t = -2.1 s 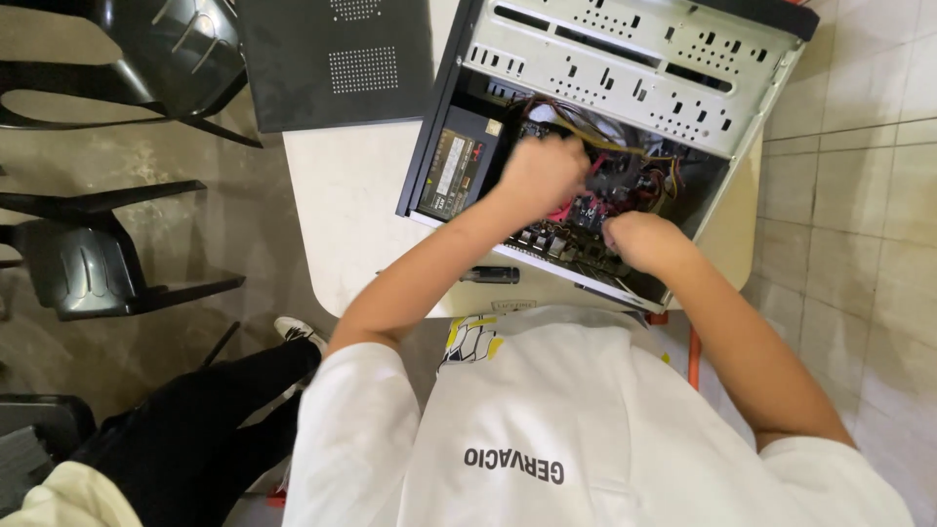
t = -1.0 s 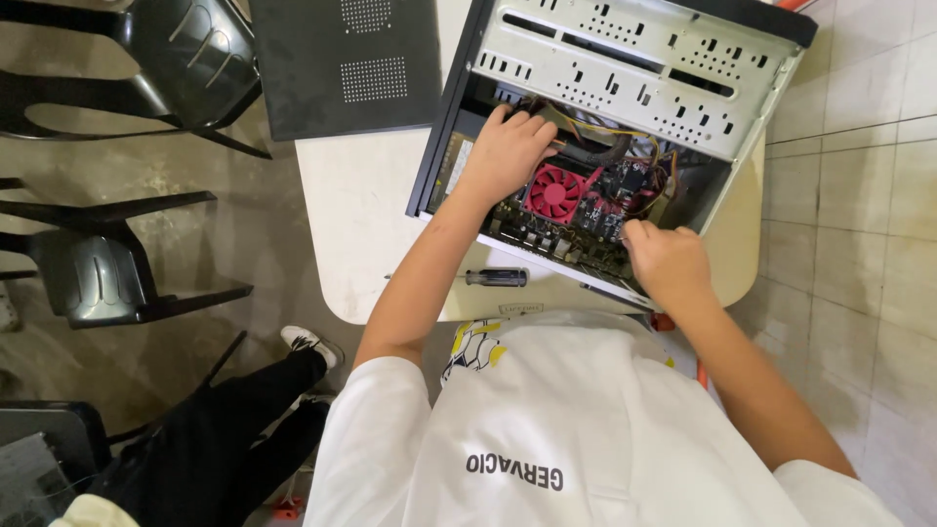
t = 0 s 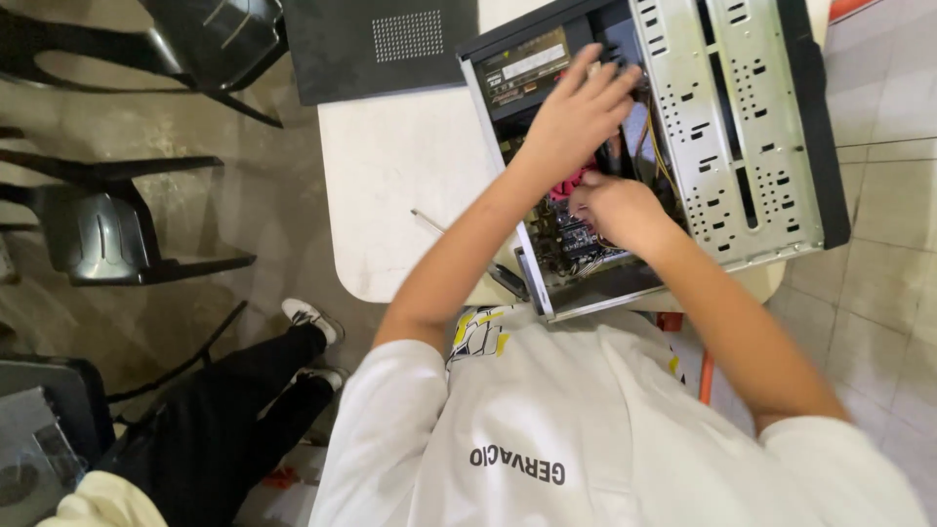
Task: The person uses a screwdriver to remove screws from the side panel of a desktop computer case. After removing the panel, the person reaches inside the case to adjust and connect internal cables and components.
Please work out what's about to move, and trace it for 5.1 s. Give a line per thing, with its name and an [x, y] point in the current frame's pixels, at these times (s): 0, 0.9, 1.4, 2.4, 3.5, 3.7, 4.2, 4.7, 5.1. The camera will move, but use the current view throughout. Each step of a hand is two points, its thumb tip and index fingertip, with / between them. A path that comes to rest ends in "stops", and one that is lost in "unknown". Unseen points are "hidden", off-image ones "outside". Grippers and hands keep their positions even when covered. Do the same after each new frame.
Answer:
black sleeved power cable bundle: [627, 124] [584, 189] [584, 189] [584, 189] [584, 189] [584, 189] [584, 189] [585, 167] [559, 127]
left hand: [610, 125]/[627, 105] [460, 220]/[451, 203] [455, 235]/[447, 221] [467, 234]/[459, 217] [541, 265]/[493, 194] [519, 254]/[484, 176] [534, 162]/[569, 131] [563, 143]/[575, 147] [581, 110]/[593, 101]
right hand: [585, 220]/[579, 220] [544, 210]/[550, 214] [577, 233]/[566, 235] [589, 240]/[573, 232] [622, 251]/[604, 236] [614, 272]/[624, 276] [663, 239]/[650, 225] [683, 229]/[668, 218] [573, 101]/[590, 92]

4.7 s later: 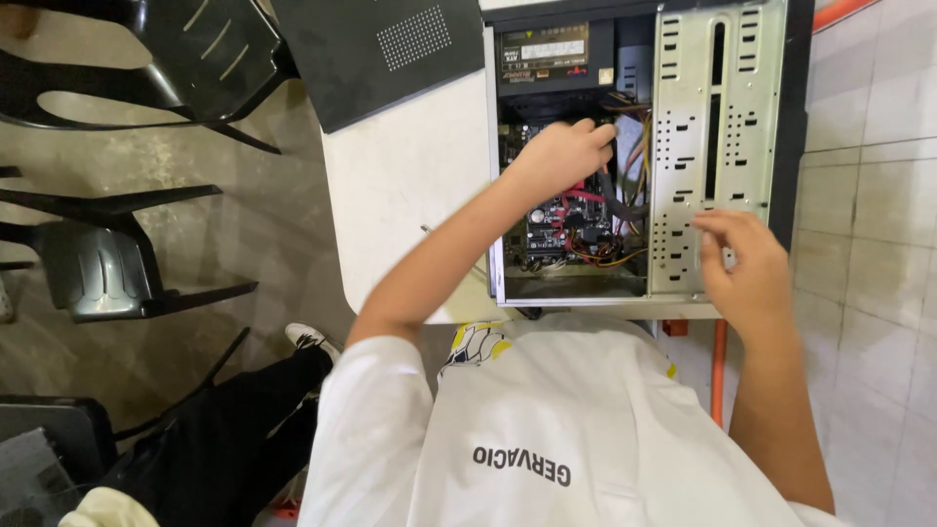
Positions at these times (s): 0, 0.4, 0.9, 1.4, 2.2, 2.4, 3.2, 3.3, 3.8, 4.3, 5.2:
black sleeved power cable bundle: [608, 179] [594, 144] [613, 166] [632, 173] [633, 171] [633, 175] [632, 174] [633, 173] [643, 180] [647, 174] [625, 192]
left hand: [577, 156]/[589, 159] [597, 124]/[610, 114] [541, 162]/[545, 135] [524, 155]/[543, 136] [505, 143]/[481, 95] [508, 143]/[481, 95] [510, 141]/[484, 95] [511, 141]/[484, 94] [519, 142]/[489, 100] [523, 142]/[492, 101] [527, 150]/[537, 108]
right hand: [708, 235]/[692, 225] [595, 116]/[607, 106] [612, 134]/[626, 128] [633, 174]/[647, 161] [629, 167]/[639, 164] [619, 169]/[629, 164] [626, 168]/[631, 156] [622, 166]/[626, 158] [626, 164]/[635, 163] [623, 163]/[645, 160] [738, 214]/[740, 179]

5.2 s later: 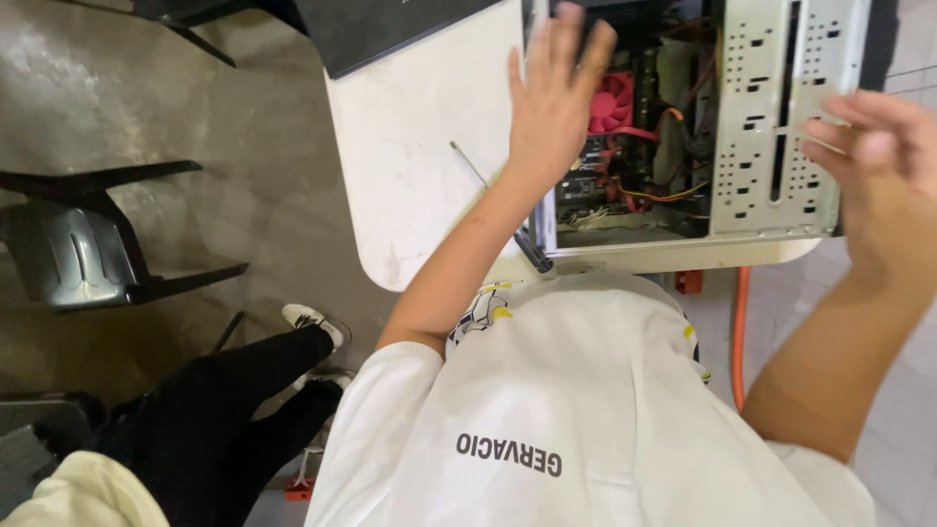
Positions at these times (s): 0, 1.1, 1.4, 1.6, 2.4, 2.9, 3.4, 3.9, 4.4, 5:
left hand: [579, 92]/[599, 39] [631, 137]/[639, 121] [631, 139]/[640, 110] [604, 158]/[618, 141] [547, 180]/[552, 166] [550, 181]/[558, 165] stops
right hand: [868, 137]/[854, 103] [663, 208]/[638, 216] [607, 188]/[602, 180] [611, 204]/[597, 207] [566, 219]/[573, 204] [570, 211]/[581, 213] [569, 214]/[577, 216] [561, 206]/[560, 209] [560, 212]/[555, 214] [589, 190]/[576, 185]

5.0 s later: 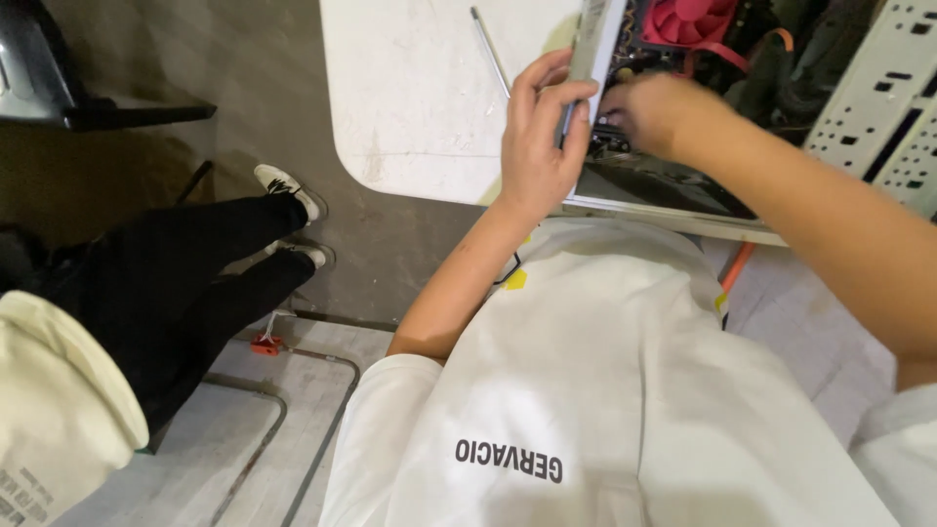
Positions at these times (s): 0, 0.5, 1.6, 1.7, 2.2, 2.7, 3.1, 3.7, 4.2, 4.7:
right hand: [619, 116]/[604, 104] [637, 142]/[623, 141] [634, 141]/[623, 152] [634, 141]/[625, 152] [607, 147]/[615, 144] [623, 139]/[619, 133] [616, 142]/[605, 136] [611, 144]/[610, 143] [612, 144]/[614, 152] [612, 147]/[607, 138]

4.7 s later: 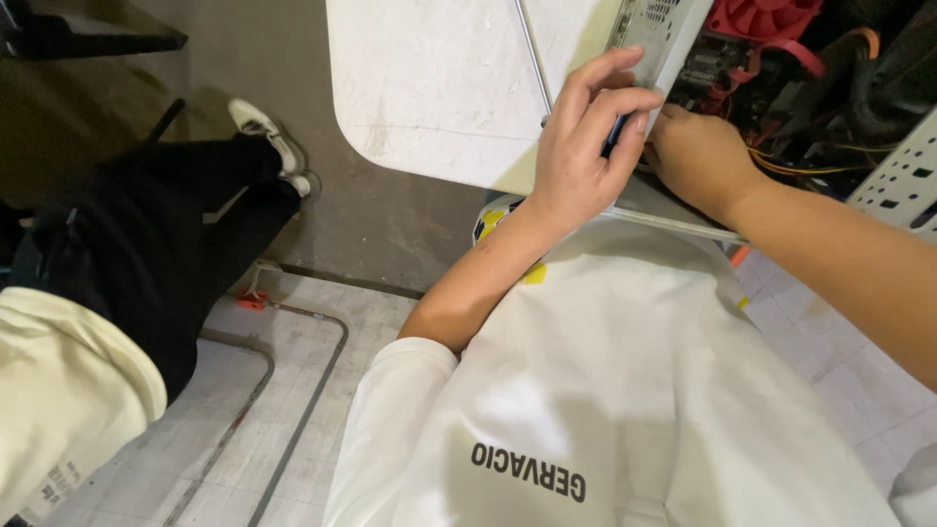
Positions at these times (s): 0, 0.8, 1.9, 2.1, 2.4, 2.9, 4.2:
left hand: [635, 109]/[654, 100] [632, 106]/[650, 100] [644, 113]/[665, 97] [646, 119]/[696, 108] [649, 130]/[648, 141] [613, 116]/[614, 133] [662, 148]/[649, 144]
right hand: [655, 138]/[649, 127] [653, 140]/[650, 134] [689, 154]/[661, 134] [820, 182]/[814, 148] [839, 232]/[840, 215] [833, 239]/[834, 215] [733, 132]/[697, 120]

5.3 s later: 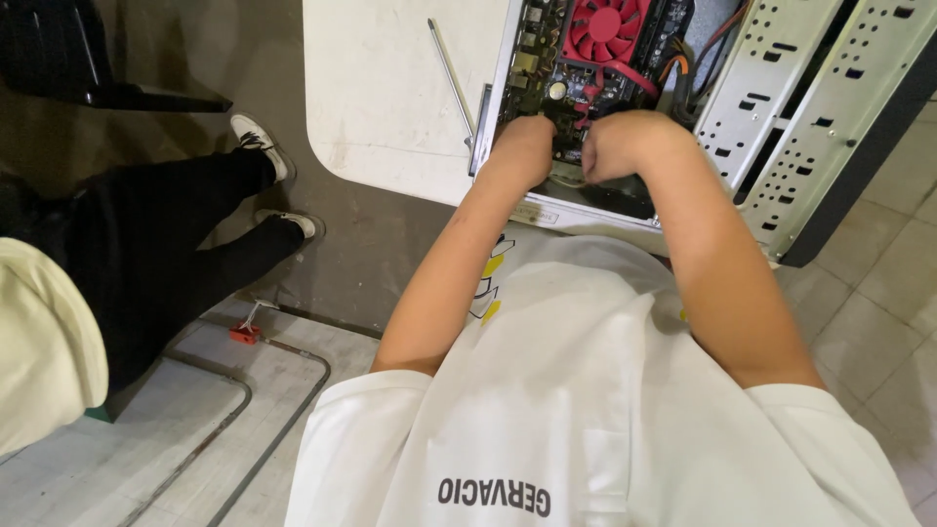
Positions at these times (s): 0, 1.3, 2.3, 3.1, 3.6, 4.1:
left hand: [543, 155]/[546, 145] [556, 173]/[547, 160] [548, 171]/[547, 167] [555, 174]/[551, 168] [559, 173]/[551, 168] [553, 155]/[549, 158]
right hand: [586, 179]/[586, 174] [584, 150]/[579, 153] [586, 147]/[579, 152] [588, 153]/[576, 154] [585, 154]/[575, 154] [591, 157]/[582, 151]

